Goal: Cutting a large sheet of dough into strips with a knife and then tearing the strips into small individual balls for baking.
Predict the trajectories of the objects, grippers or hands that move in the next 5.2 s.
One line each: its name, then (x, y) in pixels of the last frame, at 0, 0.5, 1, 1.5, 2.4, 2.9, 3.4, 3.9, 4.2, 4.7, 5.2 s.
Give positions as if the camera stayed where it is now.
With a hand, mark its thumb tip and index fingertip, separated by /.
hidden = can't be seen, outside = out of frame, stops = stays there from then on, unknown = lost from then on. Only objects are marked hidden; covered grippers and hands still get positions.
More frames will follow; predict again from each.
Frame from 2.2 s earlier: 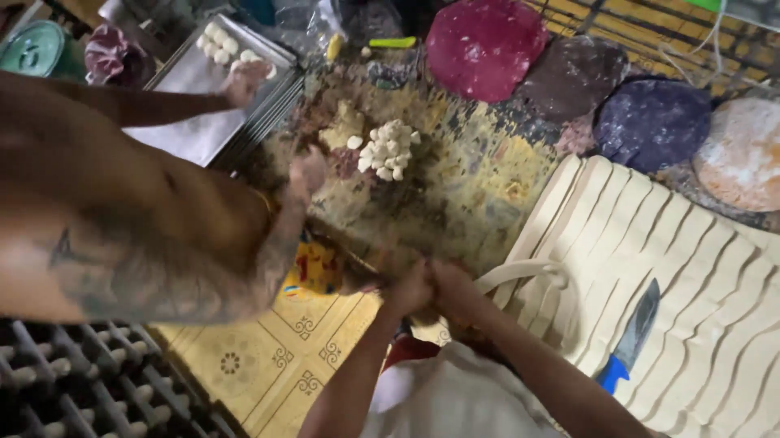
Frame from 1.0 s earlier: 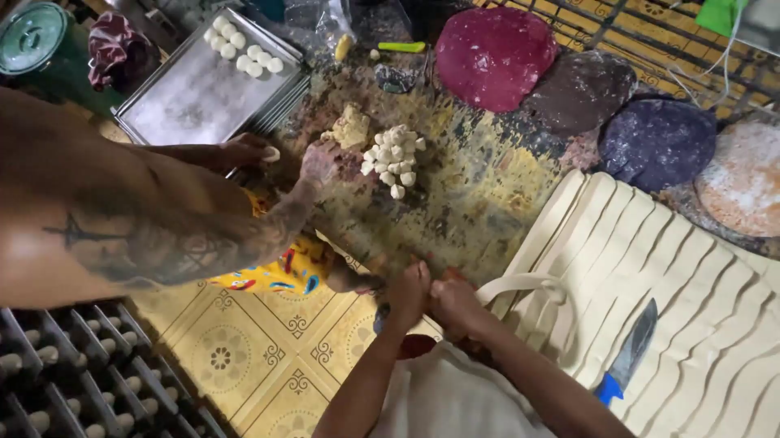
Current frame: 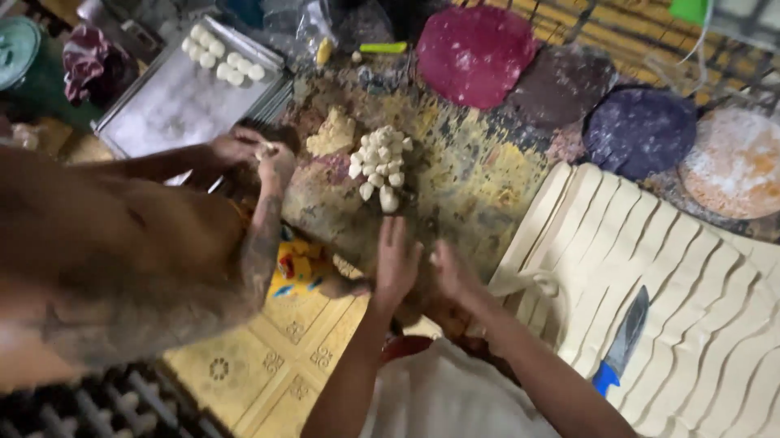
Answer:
long dough strip: (514, 282) (529, 275) (524, 284) (521, 289) (531, 297) (534, 295) (531, 300) (536, 301) (524, 306) (520, 314) hidden
left hand: (419, 249)/(406, 227) (418, 245)/(416, 262) (438, 269)/(436, 284) (435, 265)/(432, 257) (438, 270)/(436, 282) (429, 254)/(416, 225) (423, 253)/(418, 269) (444, 271)/(437, 288) (416, 235)/(406, 236) (438, 264)/(431, 281) (451, 279)/(446, 254)
right hand: (432, 277)/(431, 263) (434, 296)/(437, 296) (452, 291)/(445, 277) (436, 260)/(437, 258) (444, 299)/(439, 275) (440, 263)/(437, 263) (430, 298)/(439, 296) (454, 295)/(452, 290) (428, 295)/(433, 293) (446, 300)/(440, 287) (431, 284)/(426, 258)

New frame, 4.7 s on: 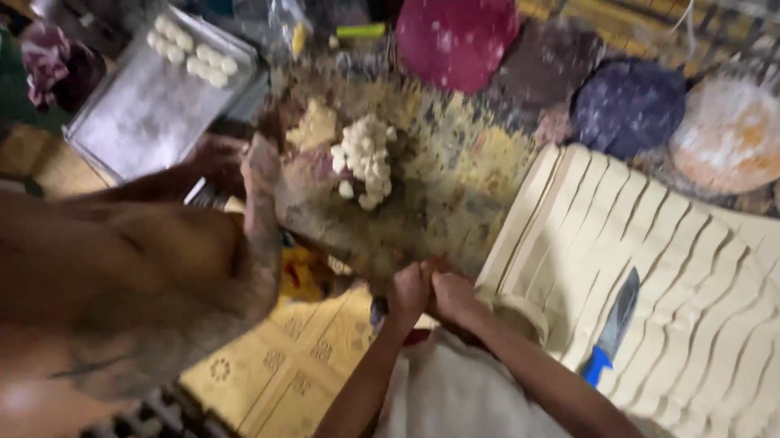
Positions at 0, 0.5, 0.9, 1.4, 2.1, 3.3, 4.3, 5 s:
left hand: (426, 258)/(421, 276) (441, 272)/(435, 248) (408, 241)/(404, 257) (436, 264)/(431, 282) (436, 272)/(436, 277) (416, 245)/(413, 263) (416, 239)/(398, 220) (425, 253)/(420, 273)
right hand: (436, 296)/(430, 282) (420, 280)/(414, 254) (414, 295)/(422, 290) (429, 298)/(436, 275) (435, 295)/(431, 261) (429, 297)/(431, 290) (422, 254)/(425, 243) (437, 294)/(437, 288)

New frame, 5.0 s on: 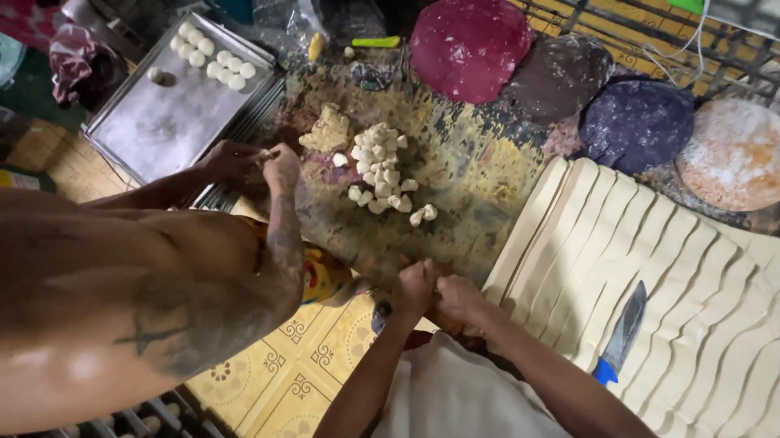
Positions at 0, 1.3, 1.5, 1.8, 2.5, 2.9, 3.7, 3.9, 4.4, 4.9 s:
long dough strip: (528, 226) (528, 226) (528, 226) (528, 226) (528, 226) (528, 226) (520, 242) (502, 231) (440, 272) (498, 251)
left hand: (430, 259)/(424, 279) (437, 293)/(436, 281) (433, 273)/(431, 288) (404, 246)/(394, 238) (402, 250)/(383, 225) (460, 269)/(463, 262) (533, 195)/(525, 168) (436, 260)/(435, 248) (374, 272)/(371, 267) (402, 278)/(402, 302)
right hand: (440, 300)/(441, 295) (433, 286)/(429, 278) (424, 306)/(430, 290) (418, 298)/(416, 300) (442, 282)/(441, 279) (475, 289)/(479, 281) (562, 250)/(564, 246) (531, 261)/(546, 255) (451, 303)/(458, 283) (401, 320)/(401, 297)

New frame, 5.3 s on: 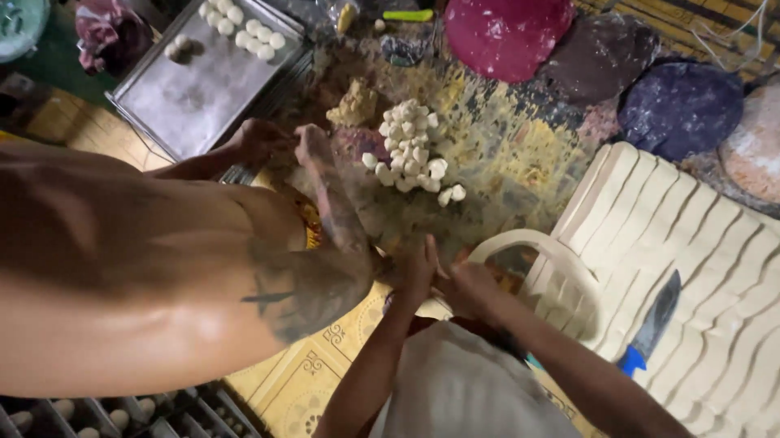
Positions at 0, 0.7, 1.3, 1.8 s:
long dough strip: (536, 241) (545, 253) (543, 262) (541, 251)
left hand: (432, 234)/(432, 254) (438, 281)/(443, 246) (423, 239)/(414, 216) (434, 254)/(427, 270)
right hand: (431, 287)/(436, 277) (447, 285)/(440, 263) (445, 271)/(446, 250) (439, 290)/(444, 282)

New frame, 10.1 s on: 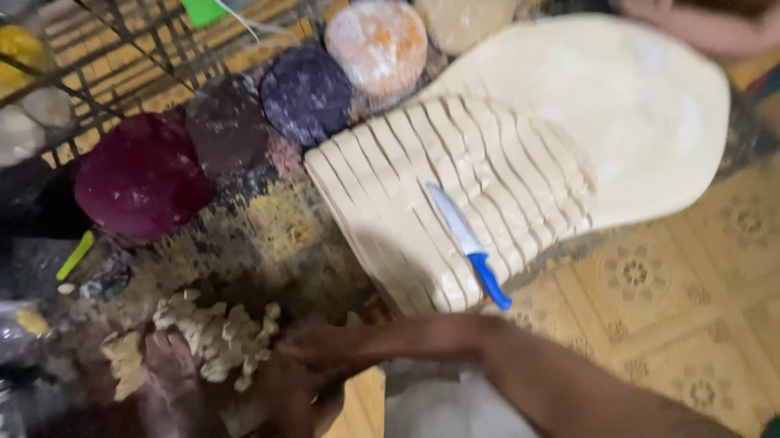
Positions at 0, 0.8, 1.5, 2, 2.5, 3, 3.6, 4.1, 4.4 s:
long dough strip: (353, 321) (338, 321) (298, 371) (303, 379) (308, 388) (313, 397) hidden hidden hidden
left hand: (301, 352)/(301, 357) (284, 370)/(268, 364) (230, 397)/(220, 397) (304, 370)/(321, 383) (315, 373)/(311, 370) (283, 379)/(295, 393) (307, 373)/(327, 377) (241, 383)/(212, 393) (325, 379)/(341, 378)
right hand: (305, 372)/(281, 348) (313, 388)/(286, 363) (303, 384)/(303, 369) (334, 375)/(338, 372) (321, 396)/(307, 378) (332, 400)/(329, 401) (338, 388)/(314, 377) (285, 414)/(283, 401) (330, 391)/(313, 389)

